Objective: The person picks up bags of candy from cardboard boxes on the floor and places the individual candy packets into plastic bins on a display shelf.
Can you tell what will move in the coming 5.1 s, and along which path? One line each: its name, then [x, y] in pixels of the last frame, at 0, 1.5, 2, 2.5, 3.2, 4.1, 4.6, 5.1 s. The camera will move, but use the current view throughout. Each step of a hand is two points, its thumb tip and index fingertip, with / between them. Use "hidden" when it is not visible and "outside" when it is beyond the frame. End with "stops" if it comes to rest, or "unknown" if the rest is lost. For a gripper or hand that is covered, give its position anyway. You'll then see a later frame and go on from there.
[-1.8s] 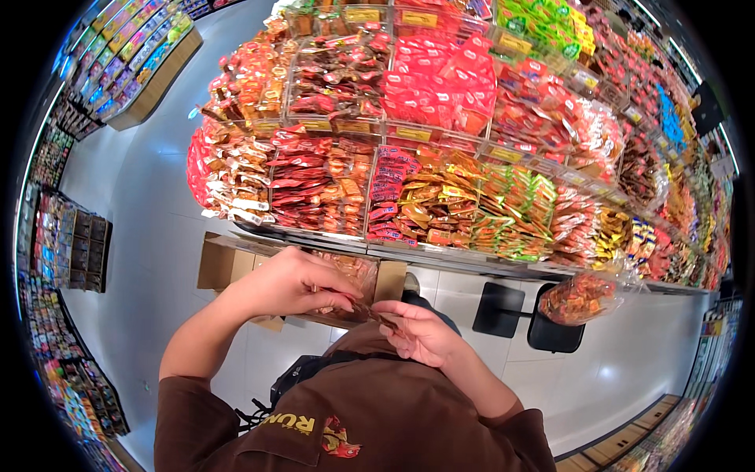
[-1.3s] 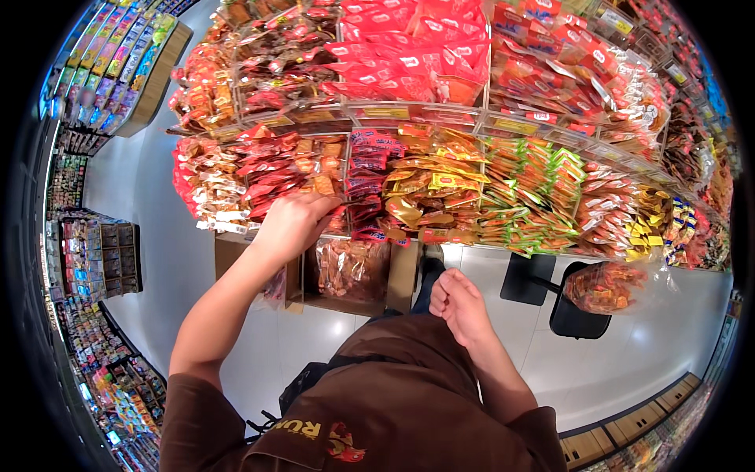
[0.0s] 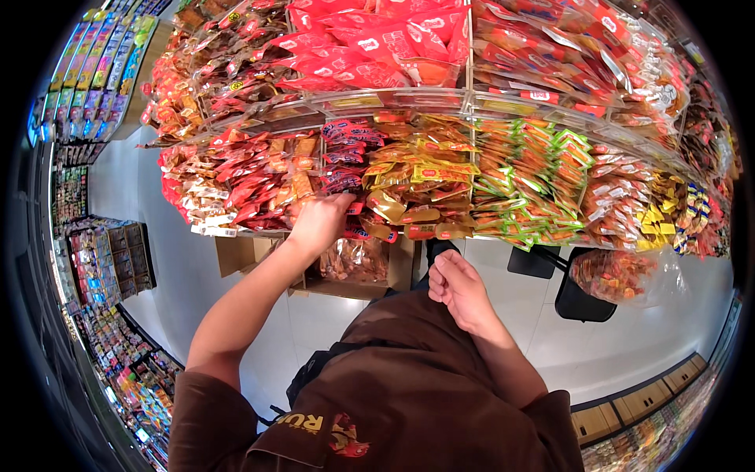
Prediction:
left hand: [340, 214]/[350, 198] [341, 195]/[340, 196] [335, 193]/[335, 192] [334, 187]/[339, 180] [336, 181]/[337, 180] [356, 190]/[352, 193] stops
right hand: [441, 259]/[441, 268] [410, 272]/[409, 267] [372, 202]/[371, 199] [358, 205]/[360, 205] [358, 199]/[363, 197] [373, 199]/[377, 201] stops

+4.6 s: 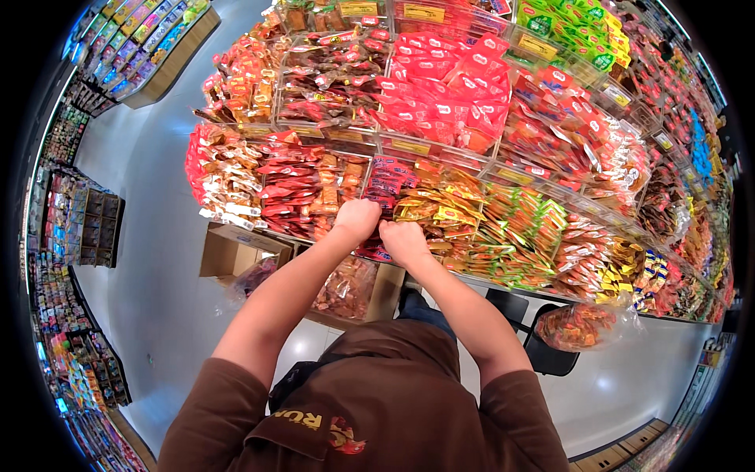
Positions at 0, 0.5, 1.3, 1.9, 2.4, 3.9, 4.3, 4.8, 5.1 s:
left hand: [373, 218]/[369, 219] [374, 220]/[370, 223] [372, 220]/[371, 220] [362, 215]/[366, 212] [235, 298]/[236, 294] [258, 350]/[255, 339] [242, 316]/[239, 300] [242, 313]/[238, 290] [235, 298]/[235, 297]
right hand: [387, 232]/[389, 232] [388, 231]/[391, 234] [438, 261]/[438, 255] [451, 283]/[451, 277] [404, 313]/[416, 318] [453, 394]/[452, 393] [394, 425]/[399, 418] [362, 436]/[366, 435] [356, 438]/[360, 437]

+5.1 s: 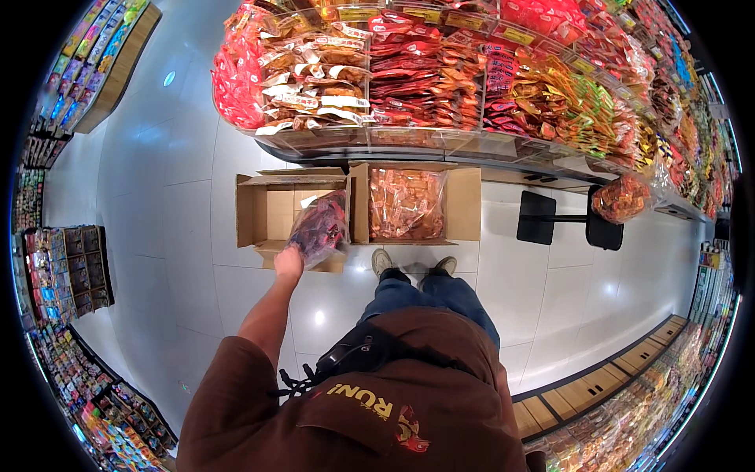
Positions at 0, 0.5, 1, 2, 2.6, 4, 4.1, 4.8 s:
left hand: [298, 253]/[295, 252] [321, 256]/[313, 249] [310, 244]/[307, 242] [322, 264]/[322, 253] [431, 286]/[427, 270] [645, 213]/[638, 172] [654, 210]/[643, 169] [654, 210]/[649, 211]
right hand: [486, 363]/[485, 362] [479, 371]/[479, 366] [476, 368]/[475, 365] [487, 360]/[486, 358] [548, 342]/[545, 339] [657, 224]/[664, 216] [655, 216]/[663, 203] [660, 211]/[657, 216]

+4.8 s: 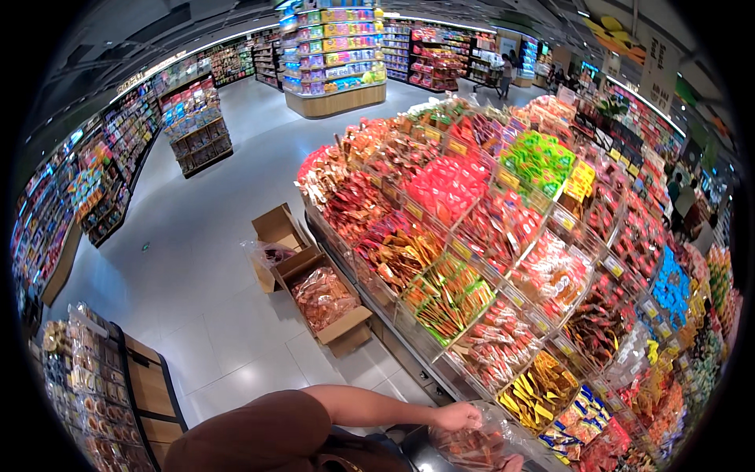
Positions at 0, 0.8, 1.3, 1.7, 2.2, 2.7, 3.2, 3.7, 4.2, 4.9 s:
clear bag of orange-gold packets: [474, 441] [333, 358] [256, 331] [231, 306] [215, 278] [217, 240] [255, 208] [269, 224] [281, 227] [294, 253]
left hand: [480, 427]/[475, 427] [279, 372]/[287, 371] [223, 325]/[230, 325] [205, 300]/[210, 287] [198, 268]/[207, 257] [214, 226]/[220, 220] [247, 186]/[250, 188] [260, 198]/[266, 199] [274, 205]/[280, 204] [289, 235]/[292, 231]
right hand: [512, 456]/[504, 459] [353, 398]/[349, 402] [229, 326]/[227, 333] [205, 287]/[207, 287] [180, 259]/[185, 260] [190, 218]/[197, 215] [223, 231]/[226, 231] [209, 244]/[213, 245] [206, 251]/[210, 255] [195, 271]/[200, 275]

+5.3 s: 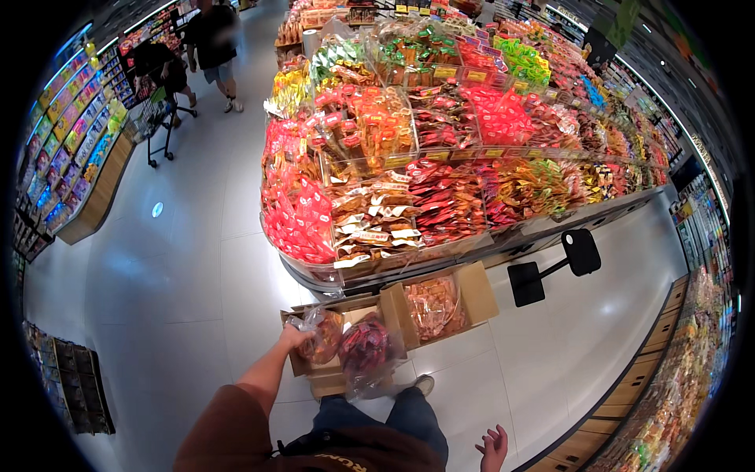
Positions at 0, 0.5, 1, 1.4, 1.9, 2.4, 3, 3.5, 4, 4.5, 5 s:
clear bag of orange-gold packets: [319, 335] [335, 335] stops
left hand: [315, 334]/[293, 322] [357, 339]/[327, 324] [358, 250]/[332, 241] [330, 170]/[304, 156] [344, 152]/[332, 131] [335, 154]/[336, 151] [332, 155]/[327, 133] [327, 128]/[320, 122] [341, 124]/[331, 118] [363, 129]/[354, 118] [393, 154]/[396, 139]
right hand: [492, 438]/[497, 428] [555, 374]/[551, 366] [564, 361]/[560, 355] [563, 347]/[558, 344] [562, 338]/[557, 336] [562, 330]/[556, 328] [560, 344]/[554, 343] [558, 355]/[552, 353] [556, 363]/[551, 361] [554, 365]/[549, 363] [548, 369]/[543, 367]

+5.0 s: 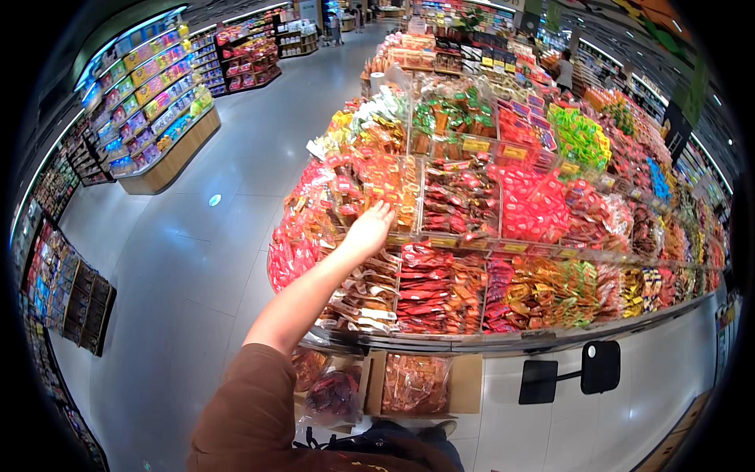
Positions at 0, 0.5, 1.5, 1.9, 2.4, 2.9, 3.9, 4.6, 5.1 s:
left hand: [381, 226]/[390, 210] [381, 221]/[386, 206] [384, 190]/[389, 175] [381, 173]/[381, 168] [378, 180]/[385, 176] [392, 190]/[397, 172] [412, 467]/[409, 458] outside outside
right hand: outside outside outside outside outside outside [524, 454]/[519, 455] [469, 411]/[466, 410] [436, 385]/[439, 386]

